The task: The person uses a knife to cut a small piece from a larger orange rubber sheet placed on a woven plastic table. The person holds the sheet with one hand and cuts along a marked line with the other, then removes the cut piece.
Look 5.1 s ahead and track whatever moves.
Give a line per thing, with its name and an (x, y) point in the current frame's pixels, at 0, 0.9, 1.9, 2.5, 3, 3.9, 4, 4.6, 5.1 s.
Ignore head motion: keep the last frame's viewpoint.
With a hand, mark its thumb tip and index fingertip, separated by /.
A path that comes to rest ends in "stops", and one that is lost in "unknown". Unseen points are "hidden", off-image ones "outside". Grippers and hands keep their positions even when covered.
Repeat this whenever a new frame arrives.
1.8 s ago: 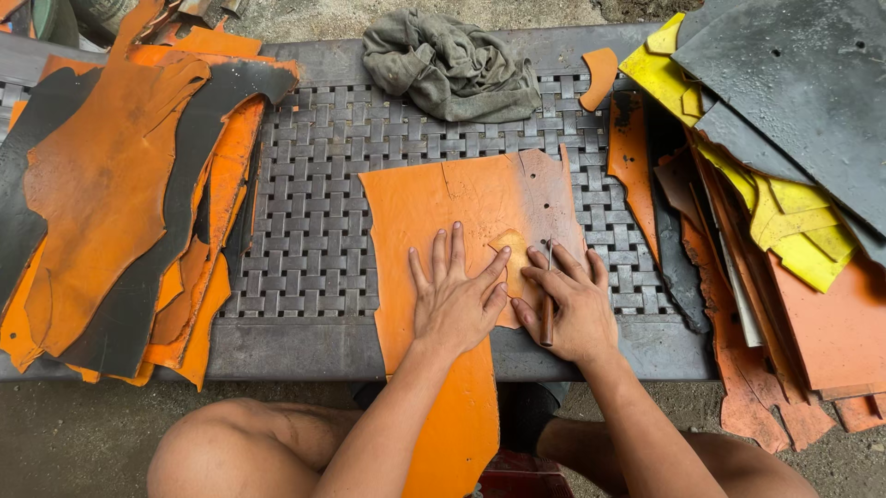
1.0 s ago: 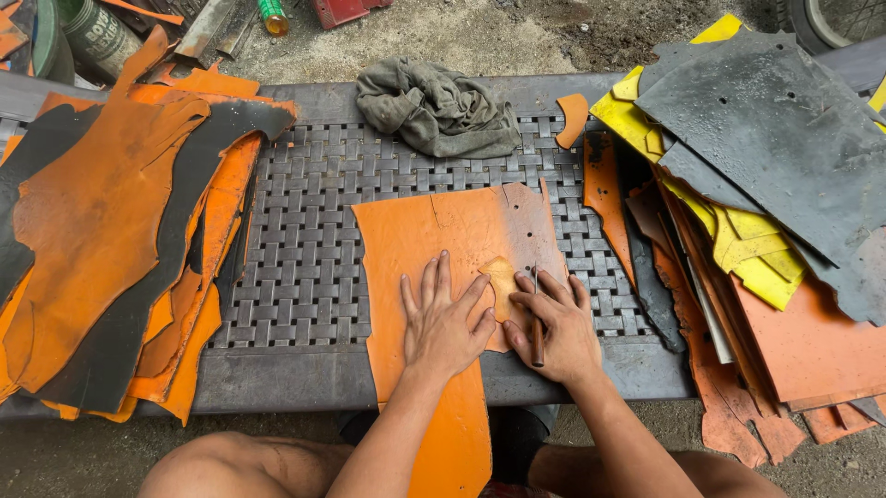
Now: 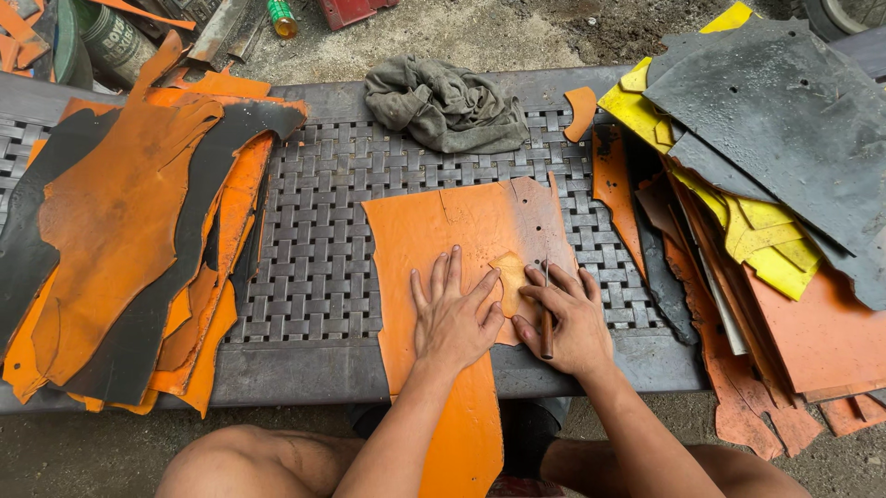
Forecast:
wooden-handled pointed knife tool: (547, 322) (544, 319) (545, 319) (545, 319) (545, 319) (608, 261) (600, 238) (575, 232) (560, 349)
left hand: (498, 308)/(495, 272) (497, 306)/(496, 273) (480, 304)/(495, 270) (479, 304)/(495, 271) (480, 303)/(495, 272) (496, 292)/(500, 282) stops
right hand: (516, 322)/(524, 291) (509, 320)/(521, 291) (507, 321)/(521, 291) (503, 322)/(520, 293) (503, 323)/(520, 293) (592, 232)/(557, 245) (573, 219)/(551, 236) (547, 222)/(535, 244) (537, 304)/(534, 322)

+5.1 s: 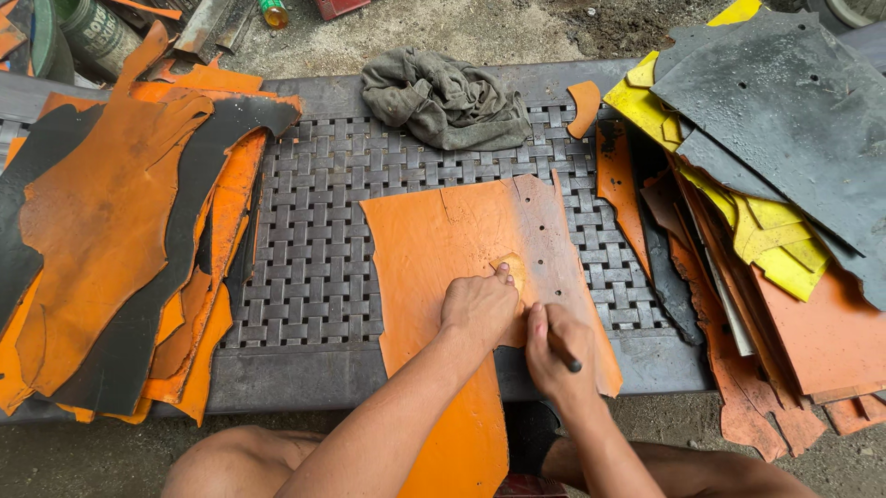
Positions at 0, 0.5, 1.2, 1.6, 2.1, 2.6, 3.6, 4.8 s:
wooden-handled pointed knife tool: (562, 351) (520, 390) (503, 379) (617, 362) (511, 241) (507, 244) (527, 206) (621, 367)
small curved orange template piece: (512, 271) hidden hidden hidden (517, 322) (513, 316) (508, 291) (485, 374)
left hand: (494, 296)/(503, 281) (518, 278)/(517, 286) (523, 285)/(522, 287) (523, 291)/(522, 293) (520, 300)/(515, 289) (517, 301)/(512, 287) (516, 299)/(507, 284) (458, 373)/(455, 359)
right hand: (538, 305)/(535, 323) (505, 360)/(505, 337) (487, 349)/(498, 331) (600, 326)/(590, 319) (479, 254)/(490, 266) (481, 262)/(494, 278) (497, 212)/(506, 233) (592, 365)/(609, 344)

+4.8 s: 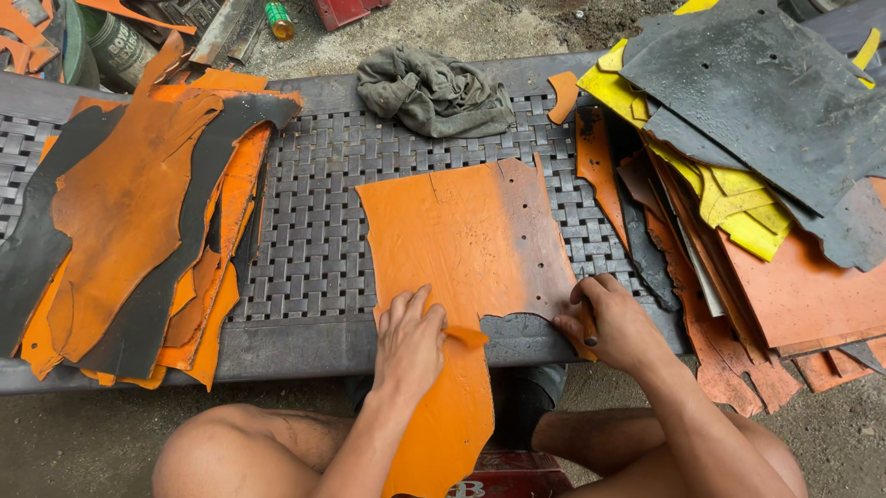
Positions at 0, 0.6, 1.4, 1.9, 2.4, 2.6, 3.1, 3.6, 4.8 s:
wooden-handled pointed knife tool: (587, 321) (591, 308) (581, 298) (582, 298) (585, 296) (608, 284) (598, 290) (593, 289) (640, 241)
small curved orange template piece: (464, 335) (500, 288) (553, 256) (553, 256) (552, 256) (552, 259) (551, 258) stops
left hand: (438, 334)/(436, 323) (498, 309)/(490, 278) (550, 276)/(537, 248) (550, 278)/(536, 251) (551, 281)/(535, 248) (548, 281)/(535, 247) (548, 281)/(536, 249) (525, 271)/(535, 247) (536, 283)/(544, 255)
right hand: (560, 320)/(577, 302) (564, 300)/(576, 289) (567, 284)/(571, 266) (564, 285)/(572, 256) (564, 286)/(572, 255) (587, 274)/(588, 264) (574, 280)/(579, 271) (567, 280)/(578, 273) (601, 220)/(584, 237)

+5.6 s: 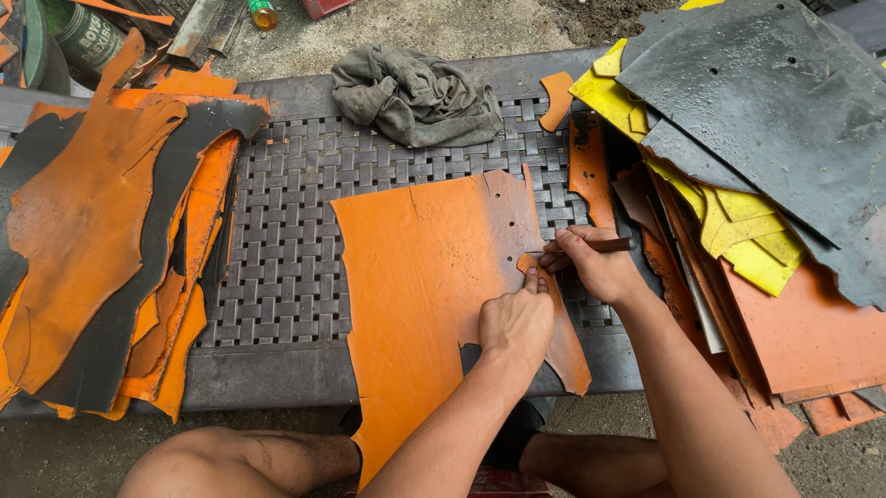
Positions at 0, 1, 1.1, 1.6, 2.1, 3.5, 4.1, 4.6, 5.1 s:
wooden-handled pointed knife tool: (592, 246) (601, 364) (597, 360) (700, 359) (517, 246) (515, 211) (546, 184) (676, 389) (581, 378)
small curved orange template piece: (533, 273) hidden hidden hidden (534, 302) (529, 291) (521, 287) hidden hidden
large orange rubber sheet with holes: (431, 278) (431, 278) (431, 278) (431, 278) (431, 278) (431, 278) (431, 278) (431, 278) (452, 270)
left hand: (526, 313)/(534, 280) (543, 290)/(545, 292) (544, 293)/(543, 293) (547, 295)/(551, 297) (580, 310)/(568, 306) (570, 313)/(556, 303) (556, 310)/(541, 293) (450, 423)/(411, 365) (433, 417)/(385, 372)
right hand: (562, 233)/(550, 248) (569, 327)/(548, 337) (565, 324)/(549, 341) (669, 298)/(648, 321) (489, 265)/(507, 284) (486, 230)/(497, 246) (516, 200)/(523, 214) (627, 348)/(622, 335) (565, 372)/(584, 351)

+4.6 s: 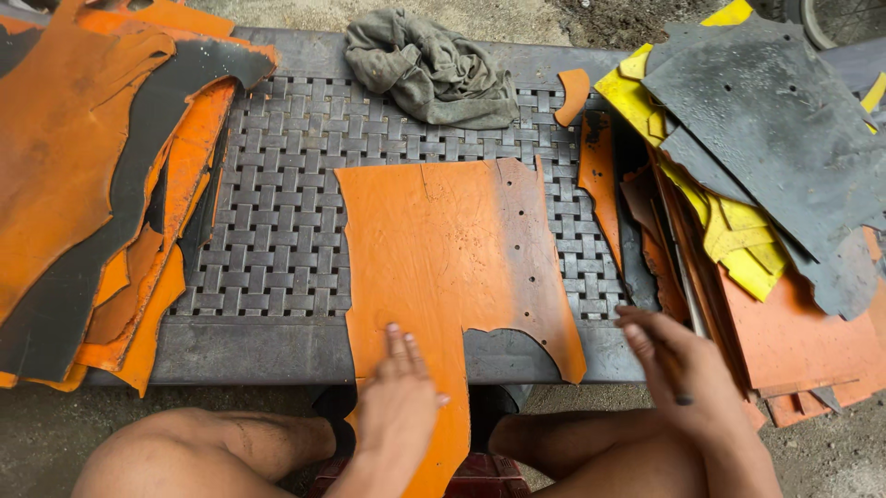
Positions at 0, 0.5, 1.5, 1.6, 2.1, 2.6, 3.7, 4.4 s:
wooden-handled pointed knife tool: (670, 371) (576, 359) (581, 328) (582, 324) (577, 320) (578, 315) (562, 291) (598, 281)
small curved orange template piece: hidden hidden (424, 292) (434, 276) (536, 246) stops
large orange rubber sheet with holes: (436, 259) (448, 248) (454, 230) (452, 229) (455, 233) (457, 232) stops
left hand: (440, 399)/(402, 339) (426, 390)/(381, 343) (449, 332)/(408, 295) (458, 308)/(417, 279) (555, 277)/(520, 245) (550, 277)/(517, 243) (519, 279)/(529, 245) (518, 274)/(527, 244)
right hand: (628, 331)/(621, 319) (561, 352)/(580, 334) (570, 321)/(587, 300) (571, 321)/(587, 299) (577, 315)/(588, 295) (577, 314)/(587, 293) (538, 289)/(558, 272) (580, 272)/(588, 270)

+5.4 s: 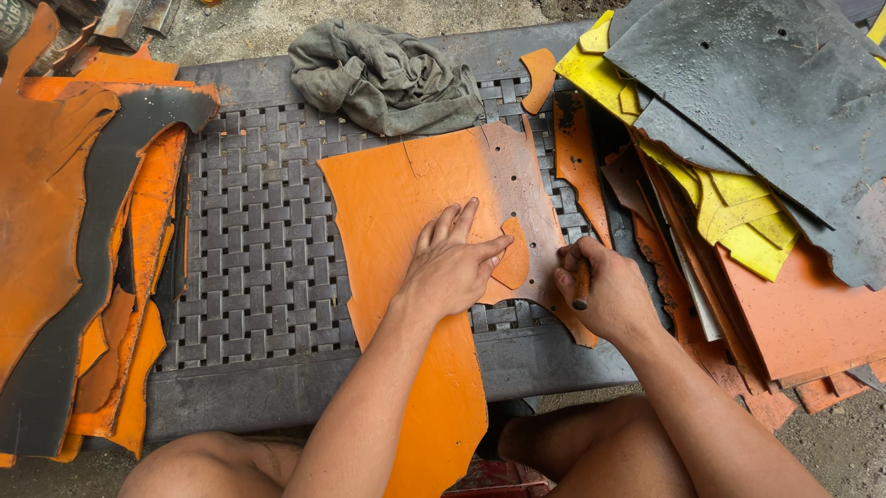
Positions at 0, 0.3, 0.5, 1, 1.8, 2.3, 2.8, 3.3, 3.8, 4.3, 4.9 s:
wooden-handled pointed knife tool: (581, 281) (584, 281) (622, 253) (582, 223) (567, 330) (536, 348) (532, 347) (653, 336) (497, 204) (498, 206) (506, 162)
small curved orange template piece: (512, 255) (515, 255) (516, 260) (516, 253) (515, 258) (524, 280) (522, 284) (512, 277) (504, 270) (502, 265) (501, 255)
left hand: (494, 260)/(509, 244) (500, 256)/(514, 244) (518, 286)/(513, 254) (511, 281)/(511, 255) (509, 284)/(508, 253) (509, 267)/(517, 252) (511, 255)/(510, 259) (518, 253)/(515, 247) (508, 267)/(516, 262) (510, 271)/(516, 270) (525, 281)/(523, 275)
right hand: (560, 276)/(572, 274) (560, 266)/(572, 265) (586, 218)/(580, 230) (561, 203)/(539, 220) (541, 297)/(519, 307) (514, 310)/(510, 303) (506, 309)/(505, 308) (629, 294)/(620, 319) (464, 223)/(482, 240) (476, 225)/(496, 238) (478, 179)/(488, 192)

